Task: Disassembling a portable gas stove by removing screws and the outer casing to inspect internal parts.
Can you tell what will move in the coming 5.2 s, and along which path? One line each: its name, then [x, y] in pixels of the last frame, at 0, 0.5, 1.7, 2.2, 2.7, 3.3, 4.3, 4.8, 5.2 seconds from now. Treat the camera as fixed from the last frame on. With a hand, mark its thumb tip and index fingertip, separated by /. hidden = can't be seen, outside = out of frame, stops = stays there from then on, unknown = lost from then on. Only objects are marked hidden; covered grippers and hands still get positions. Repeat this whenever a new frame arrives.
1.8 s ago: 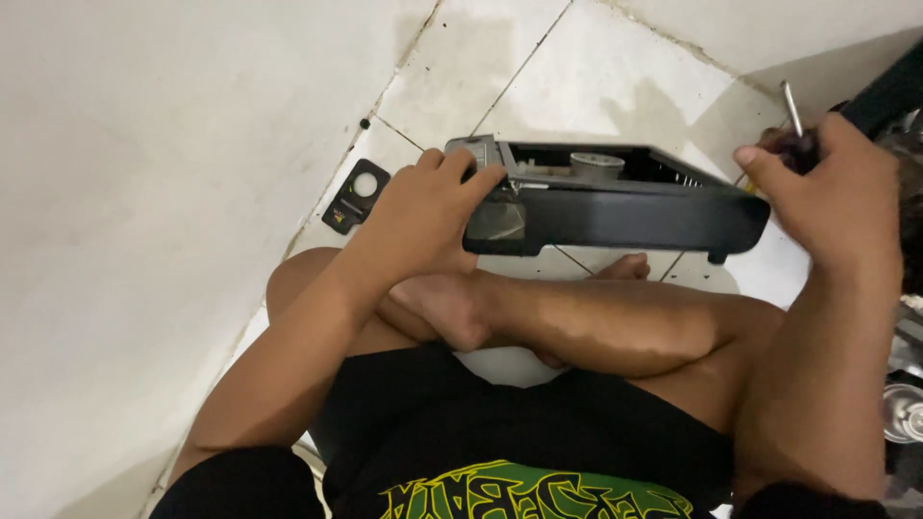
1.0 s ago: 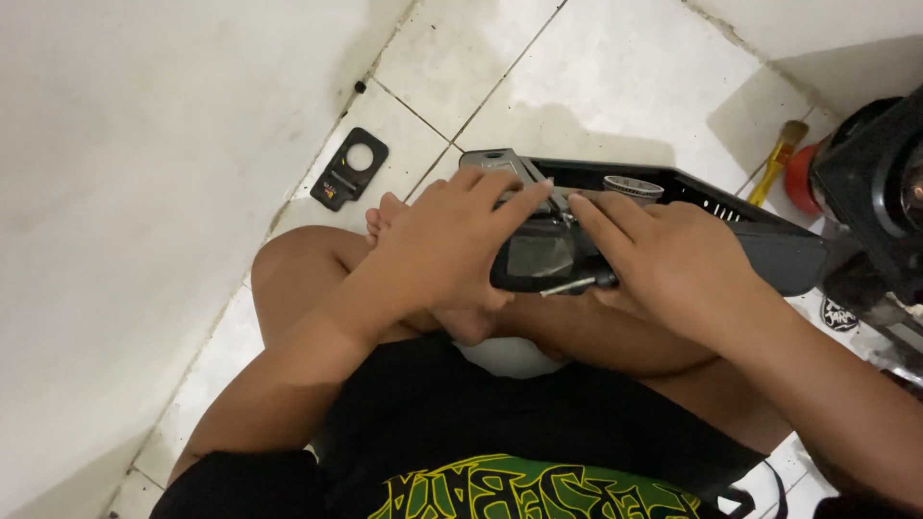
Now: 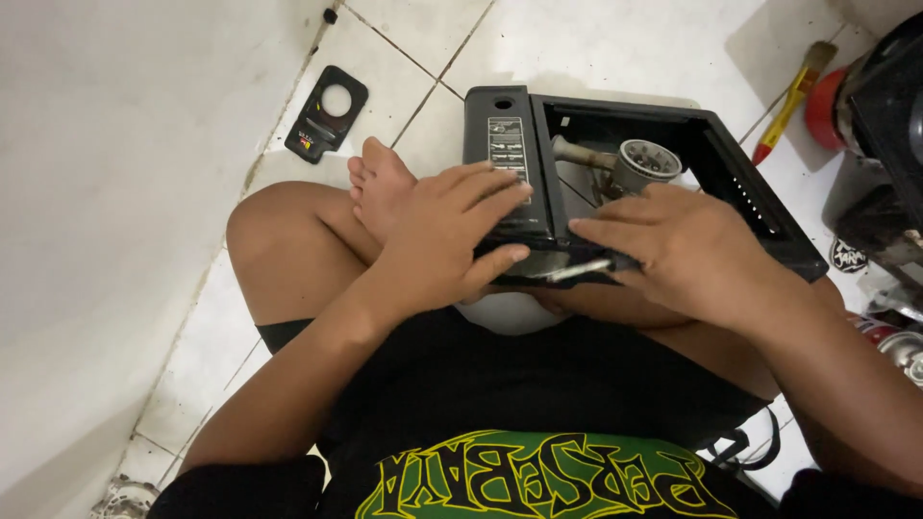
black portable gas stove casing: [632, 187] [634, 190] [635, 187] [644, 183] [650, 189] [666, 171] [724, 60] [684, 60] [592, 12]
black-handled screwdriver: [603, 265] [599, 282] [598, 285] [600, 283] [628, 255] [631, 212] [838, 211] [902, 360] outside
left hand: [518, 246]/[526, 186] [531, 269]/[541, 208] [512, 245]/[524, 198] [507, 291]/[556, 210] [516, 266]/[589, 181] [526, 228]/[587, 133] [558, 124]/[599, 8] [572, 85]/outside outside
right hand: [620, 265]/[581, 224] [586, 289]/[583, 226] [621, 292]/[596, 234] [615, 285]/[599, 228] [614, 265]/[633, 184] [638, 214]/[622, 132] [820, 223]/[835, 208] [879, 342]/[895, 331] outside

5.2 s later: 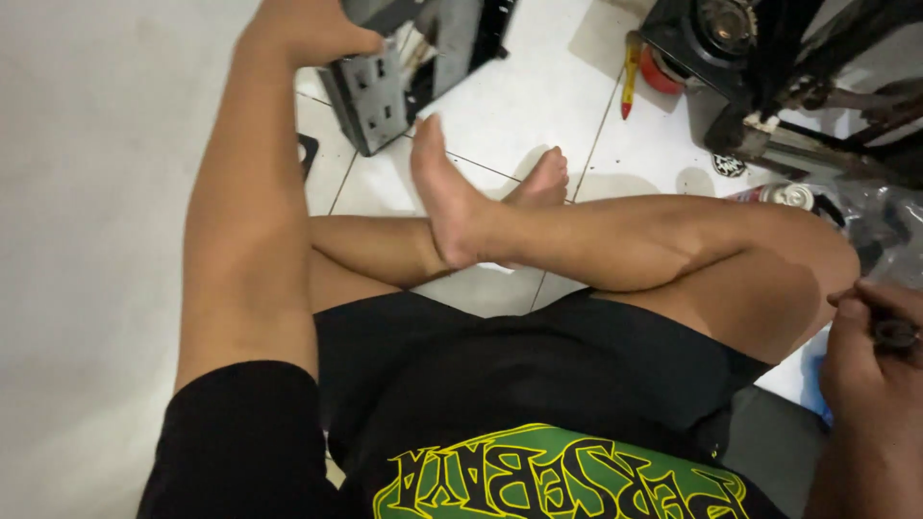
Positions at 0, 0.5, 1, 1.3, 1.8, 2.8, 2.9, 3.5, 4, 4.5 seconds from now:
black portable gas stove casing: [415, 55] [391, 66] [388, 77] [390, 75] [403, 56] [419, 33] [419, 38] [412, 46] [406, 48] [404, 47]
black-handled screwdriver: [891, 332] [826, 271] [665, 189] [621, 160] [662, 171] [568, 98] [500, 66] [386, 54] [384, 46] [383, 40]
left hand: [372, 53]/[345, 23] [347, 57]/[325, 4] [329, 70]/[311, 12] [328, 75]/[305, 12] [328, 68]/outside [367, 156]/[332, 76] [369, 156]/[336, 82] [370, 156]/[337, 80] [368, 146]/[334, 83] [367, 147]/[332, 85]
right hand: [853, 308]/[864, 291] [802, 255]/[829, 237] [657, 193]/[662, 187] [629, 170]/[628, 162] [654, 176]/[660, 169] [525, 105]/[523, 82] [463, 82]/[454, 60] [385, 78]/[372, 62] stops

